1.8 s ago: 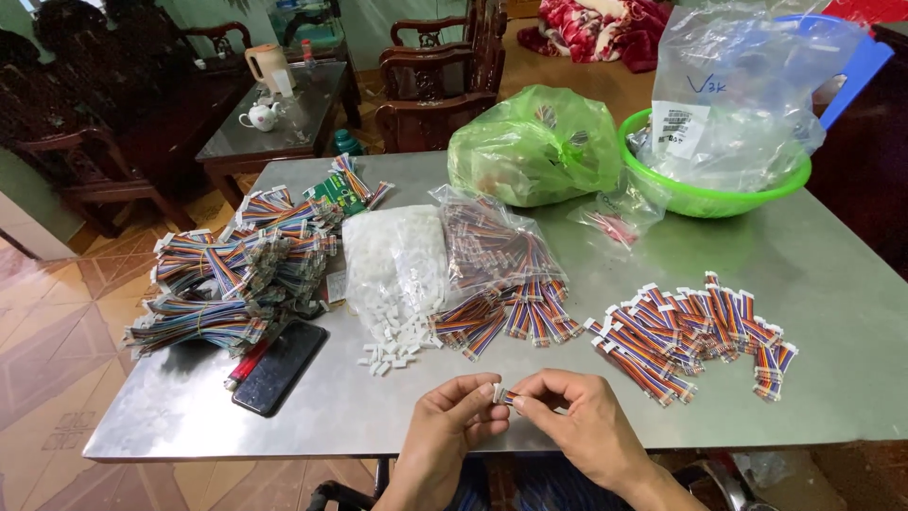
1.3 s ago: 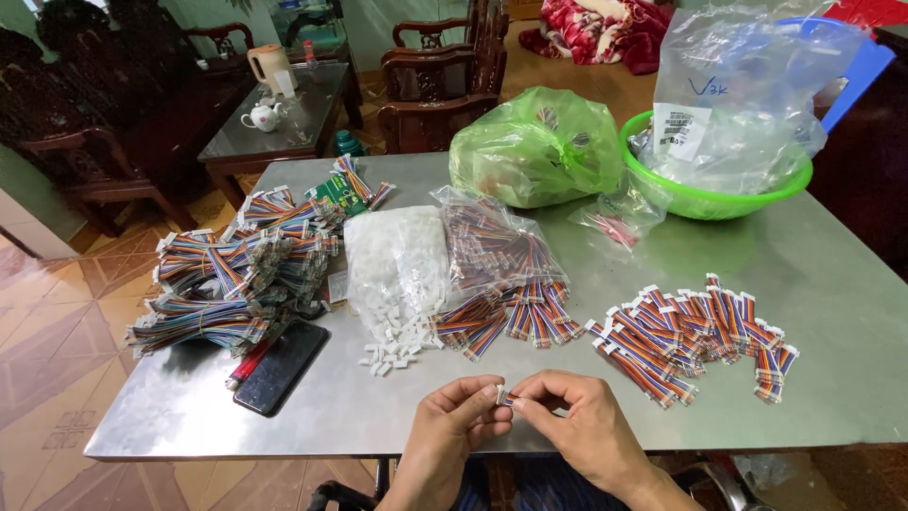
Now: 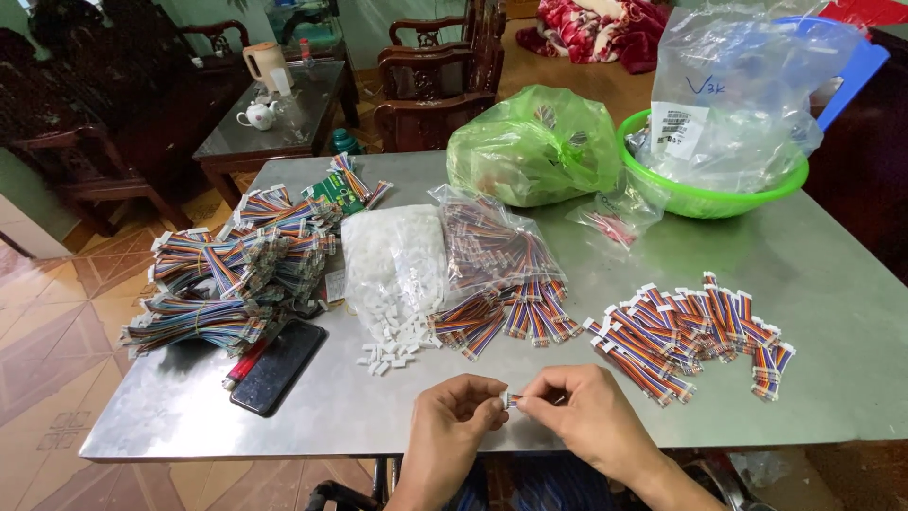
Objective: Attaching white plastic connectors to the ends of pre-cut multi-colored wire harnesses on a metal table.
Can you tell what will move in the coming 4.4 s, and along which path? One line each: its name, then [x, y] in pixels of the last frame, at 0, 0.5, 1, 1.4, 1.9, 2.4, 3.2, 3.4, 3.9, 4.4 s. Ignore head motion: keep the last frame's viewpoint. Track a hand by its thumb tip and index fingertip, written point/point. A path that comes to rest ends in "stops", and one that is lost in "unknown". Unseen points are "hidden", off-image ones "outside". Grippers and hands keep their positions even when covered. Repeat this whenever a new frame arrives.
multi-colored wire harness: [539, 406] [541, 397] [540, 400] [535, 402] [515, 419] [516, 419] [638, 350] [644, 346] [644, 353] [644, 353]
white plastic connector: [505, 400] [505, 390] [507, 393] [504, 390] [502, 401] [548, 374] [607, 341] [616, 330] stops
multi-colored wire harness: hidden hidden hidden hidden hidden hidden hidden [475, 325] [511, 362] [519, 384]
left hand: [500, 400]/[508, 393] [502, 388]/[510, 385] [503, 387]/[508, 382] [500, 386]/[505, 380] [498, 389]/[498, 407] [496, 385]/[493, 405] [463, 363]/[473, 357] [459, 347]/[467, 350] [509, 387]/[491, 355] [514, 415]/[498, 362]
right hand: [518, 400]/[523, 416] [518, 391]/[519, 409] [511, 397]/[517, 411] [508, 395]/[512, 413] [503, 406]/[508, 425] [501, 395]/[505, 413] [617, 352]/[628, 350] [622, 346]/[635, 342] [504, 386]/[504, 393] [511, 384]/[515, 391]

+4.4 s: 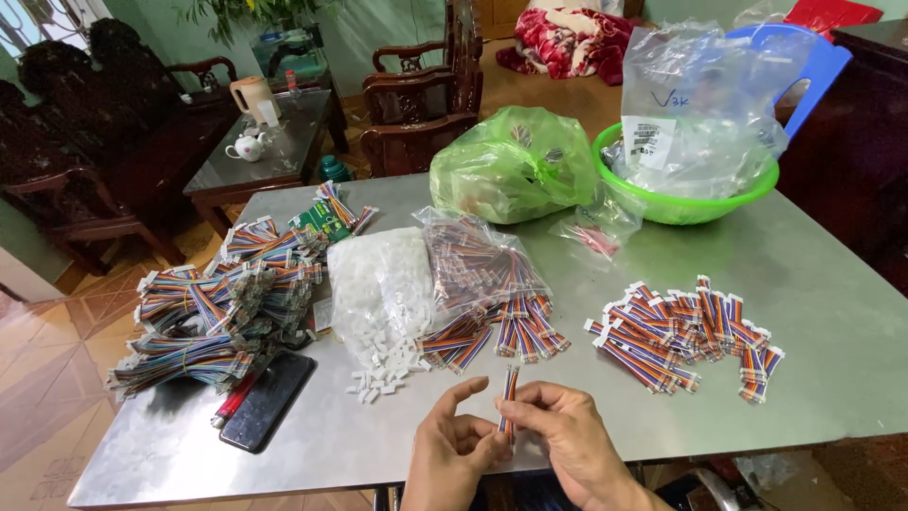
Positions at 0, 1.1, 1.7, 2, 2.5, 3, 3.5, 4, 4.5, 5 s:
multi-colored wire harness: [508, 403] [508, 452] [518, 463] [501, 438] [527, 418] [531, 412] [529, 415] [525, 420] stops
white plastic connector: hidden hidden hidden hidden hidden [427, 401] [490, 407] [489, 410] stops
left hand: [504, 435]/[487, 382] [498, 417]/[497, 426] [506, 424]/[498, 431] [484, 412]/[476, 425] [393, 392]/[388, 390] [428, 407]/[425, 405] [483, 405]/[487, 399] [482, 403]/[492, 395] [489, 407]/[498, 403] [488, 409]/[497, 403]
right hand: [499, 404]/[504, 411] [493, 431]/[512, 452] [496, 439]/[522, 456] [492, 428]/[491, 438] [510, 412]/[512, 429] [509, 408]/[517, 427] [510, 411]/[508, 423] [504, 414]/[502, 430] [508, 417]/[519, 439] [508, 417]/[515, 437]

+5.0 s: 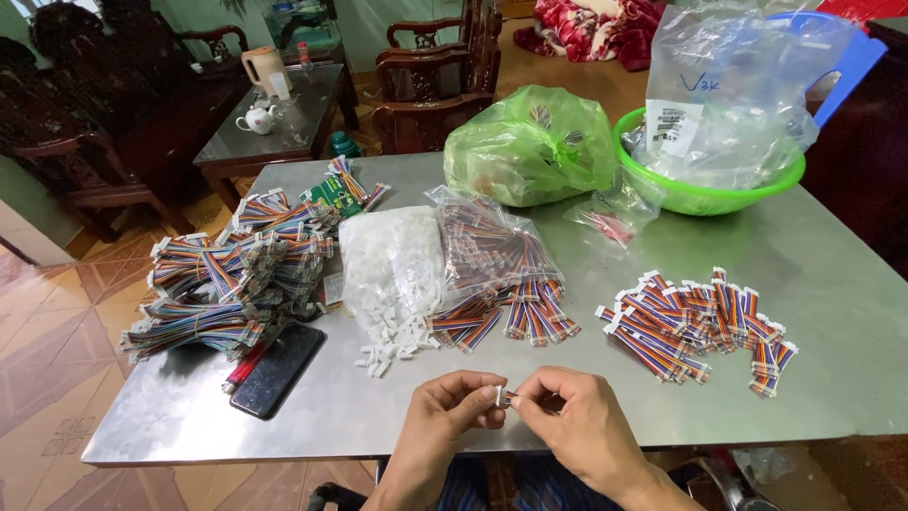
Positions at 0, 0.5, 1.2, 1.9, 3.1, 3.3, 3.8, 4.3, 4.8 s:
multi-colored wire harness: [536, 405] [539, 402] [540, 405] [532, 405] [521, 413] [521, 413] [520, 413] [523, 410] [531, 390]
white plastic connector: [499, 396] [502, 394] [505, 398] [498, 394] [490, 393] [490, 392] [490, 393] [490, 391] [475, 384]
right hand: [517, 398]/[523, 418] [522, 398]/[525, 414] [524, 400]/[529, 419] [507, 400]/[511, 413] [508, 393]/[507, 408] [508, 393]/[507, 414] [504, 392]/[503, 414] [500, 407]/[505, 423] [525, 371]/[516, 365]

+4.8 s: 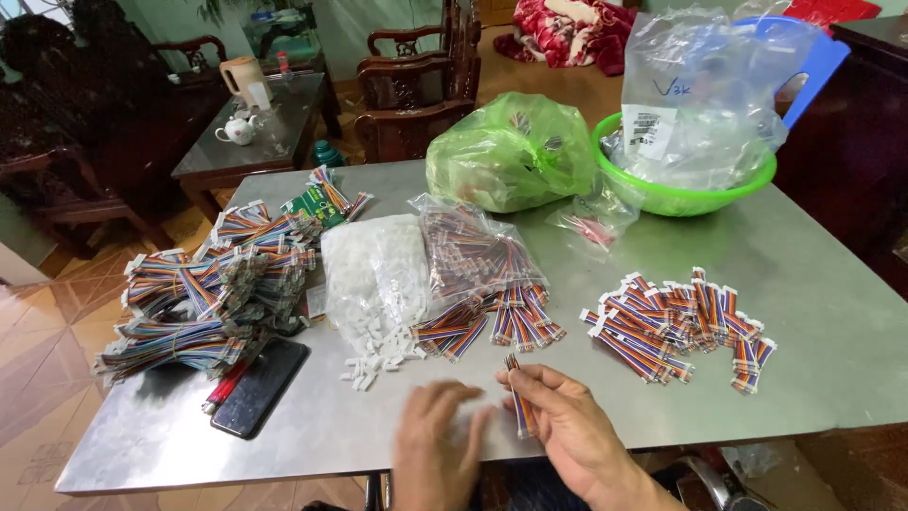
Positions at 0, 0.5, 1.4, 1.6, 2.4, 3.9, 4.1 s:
multi-colored wire harness: [519, 397] [505, 405] [504, 439] [509, 437] [522, 446] [535, 405] [533, 406]
left hand: [489, 408]/[486, 395] [518, 442]/[515, 459] [502, 400]/[500, 409] [504, 403]/[503, 410] [505, 403]/[500, 413] [443, 394]/[453, 384] [470, 391]/[477, 385]
right hand: [513, 378]/[505, 373] [497, 426]/[514, 439] [492, 417]/[501, 436] [497, 415]/[505, 438] [500, 424]/[501, 438] [515, 402]/[520, 419] [514, 403]/[514, 414]

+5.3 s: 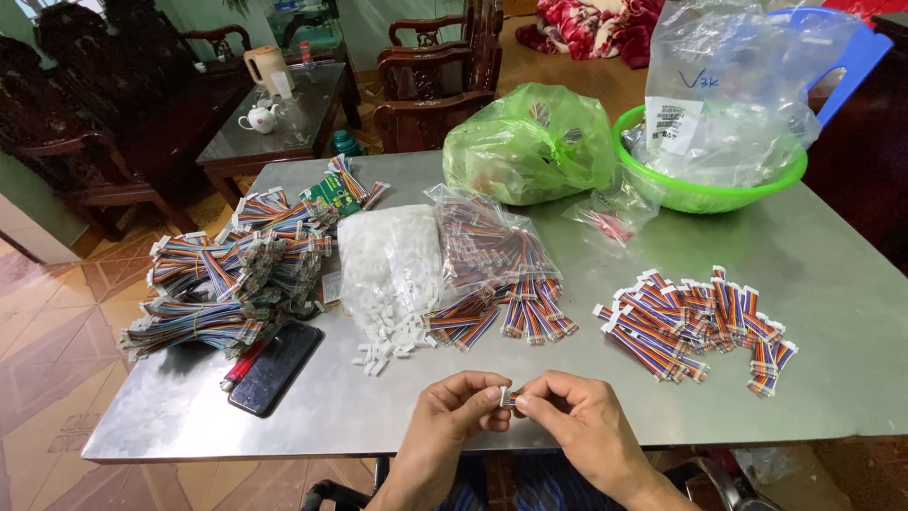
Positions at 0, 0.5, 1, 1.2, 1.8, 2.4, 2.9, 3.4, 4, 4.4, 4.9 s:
multi-colored wire harness: [538, 405] [541, 408] [543, 408] [543, 409] [545, 409] [542, 404] [541, 404] [537, 405] [533, 408] [524, 414] [515, 419]
left hand: [502, 391]/[509, 387] [500, 389]/[508, 386] [501, 389]/[509, 388] [503, 391]/[509, 388] [506, 399]/[513, 386] [505, 396]/[511, 391] [500, 396]/[510, 389] [502, 395]/[509, 392] [497, 390]/[505, 385] [493, 384]/[501, 399] [500, 392]/[499, 409]
right hand: [519, 399]/[525, 421] [520, 400]/[519, 409] [520, 400]/[520, 412] [523, 402]/[521, 419] [522, 403]/[526, 424] [516, 399]/[514, 411] [514, 405]/[517, 418] [512, 402]/[513, 409] [513, 403]/[513, 406] [502, 404]/[505, 419] [506, 409]/[502, 426]

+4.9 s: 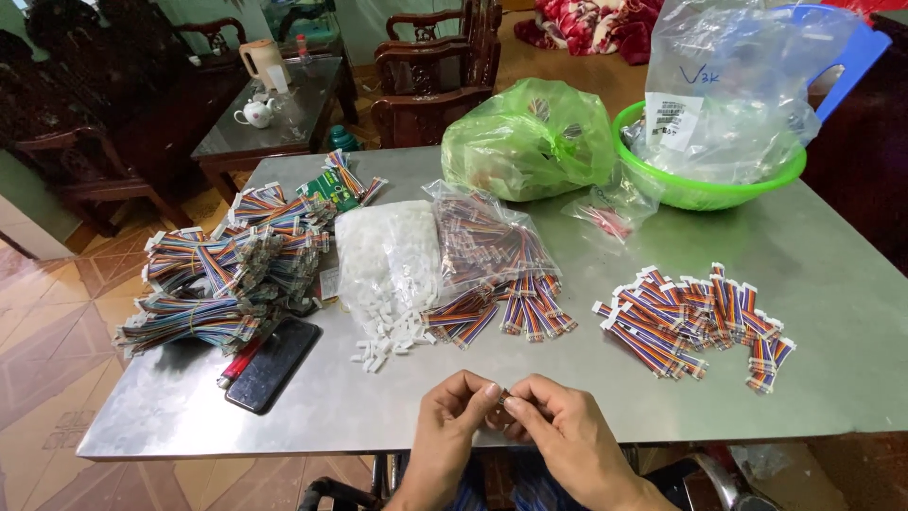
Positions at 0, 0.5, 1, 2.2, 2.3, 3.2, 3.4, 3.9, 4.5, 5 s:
multi-colored wire harness: [515, 413] [512, 416] [512, 412] [643, 333] [642, 334] [632, 363] stops
white plastic connector: [504, 395] [502, 410] [501, 406] [613, 322] [612, 320] [599, 343] stops
multi-colored wire harness: hidden hidden hidden [458, 315] [460, 308] [520, 396] [518, 413] [522, 427] [530, 392] [537, 387]
left hand: [500, 386]/[498, 404] [496, 386]/[496, 407] [497, 381]/[496, 401] [461, 352]/[478, 332] [450, 349]/[469, 331] [522, 425]/[499, 373] [508, 415]/[500, 384] [504, 393]/[498, 404] [384, 367]/[375, 362] [410, 371]/[410, 359]
right hand: [505, 403]/[502, 420] [506, 400]/[509, 411] [502, 402]/[505, 412] [623, 340]/[630, 327] [617, 341]/[628, 325] [510, 385]/[516, 390] [503, 394]/[514, 406] [500, 405]/[515, 425] [511, 387]/[510, 400] [519, 383]/[521, 398]

